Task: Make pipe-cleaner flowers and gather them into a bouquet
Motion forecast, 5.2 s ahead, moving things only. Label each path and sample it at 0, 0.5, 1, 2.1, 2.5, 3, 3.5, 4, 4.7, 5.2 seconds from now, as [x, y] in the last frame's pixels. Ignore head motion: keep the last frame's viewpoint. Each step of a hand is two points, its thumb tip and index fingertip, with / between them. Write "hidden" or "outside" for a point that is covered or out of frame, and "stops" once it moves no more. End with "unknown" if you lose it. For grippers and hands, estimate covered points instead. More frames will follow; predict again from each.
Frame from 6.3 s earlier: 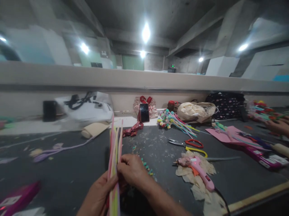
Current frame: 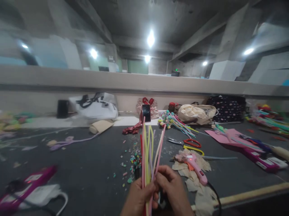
bunch of pastel pipe cleaners: [149, 171] [144, 179] [142, 167] [142, 165] [141, 167] [144, 162] [148, 154] [146, 163] [108, 169] [111, 170]
pile of colorful pipe-cleaner clippings: [135, 162] [135, 162] [135, 162] [135, 162] [135, 162] [135, 162] [135, 162] [135, 162] [140, 158] [144, 155]
left hand: [158, 181]/[158, 185] [150, 182]/[157, 195] [148, 173]/[152, 180] [147, 170]/[149, 169] [147, 172]/[148, 166] [149, 166]/[149, 164] [150, 166]/[153, 155] [153, 177]/[156, 187] [117, 165]/[119, 166] [114, 166]/[121, 163]
right hand: [156, 175]/[155, 176] [150, 175]/[149, 183] unknown

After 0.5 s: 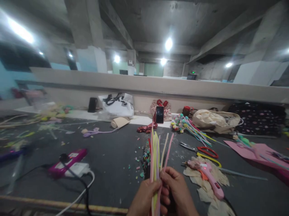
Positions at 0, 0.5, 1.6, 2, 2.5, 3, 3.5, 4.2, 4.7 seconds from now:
bunch of pastel pipe cleaners: [156, 174] [154, 163] [155, 162] [154, 163] [156, 159] [161, 152] [159, 160] [127, 158] [128, 160]
pile of colorful pipe-cleaner clippings: [146, 158] [146, 158] [146, 158] [146, 158] [146, 158] [146, 158] [146, 158] [152, 155] [156, 153]
left hand: [162, 179]/[168, 192] [160, 169]/[163, 177] [159, 166]/[161, 167] [160, 168]/[160, 164] [162, 163]/[161, 162] [163, 164]/[165, 154] [165, 174]/[167, 184] [134, 156]/[135, 158] [131, 156]/[136, 156]

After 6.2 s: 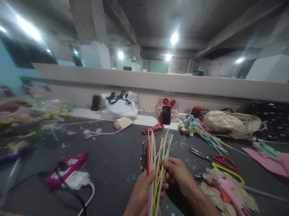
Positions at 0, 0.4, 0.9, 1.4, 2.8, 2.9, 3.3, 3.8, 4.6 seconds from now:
bunch of pastel pipe cleaners: [156, 174] [155, 173] [153, 172] [153, 170] [132, 172] [133, 172] [145, 173] [156, 171] [158, 169]
few yellow-green pipe cleaners: hidden hidden hidden hidden [182, 172] [183, 173] [177, 173] [169, 172] [169, 171]
left hand: [158, 168]/[164, 171] [163, 176]/[164, 173] [162, 174]/[159, 172] [161, 174]/[158, 168] [139, 165]/[141, 161] [140, 165]/[142, 163] [151, 169]/[153, 169] [164, 170]/[168, 168] [162, 166]/[164, 175]
right hand: [162, 161]/[161, 168] [161, 164]/[158, 167] [161, 161]/[159, 163] [159, 166]/[159, 165] [178, 151]/[177, 156] [179, 150]/[178, 155] [172, 154]/[171, 160] [166, 159]/[166, 166] [166, 159]/[166, 166]

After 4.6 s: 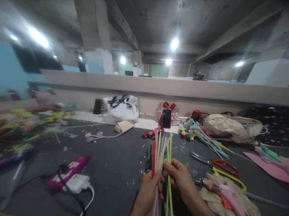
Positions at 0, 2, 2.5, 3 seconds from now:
bunch of pastel pipe cleaners: [158, 173] [161, 167] [183, 168] [205, 168]
left hand: [162, 170]/[164, 180] [162, 183]/[163, 187] unknown
right hand: [165, 163]/[166, 170] [157, 175]/[153, 176] unknown

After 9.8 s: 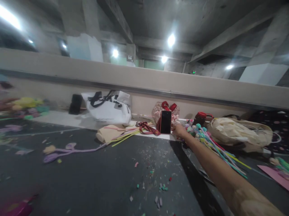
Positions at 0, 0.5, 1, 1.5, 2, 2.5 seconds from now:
pile of colorful pipe-cleaner clippings: hidden outside [166, 209] outside outside outside
right hand: [171, 131]/[171, 130] [179, 156]/[176, 157] [175, 199]/[166, 197] [155, 179]/[147, 176] outside outside

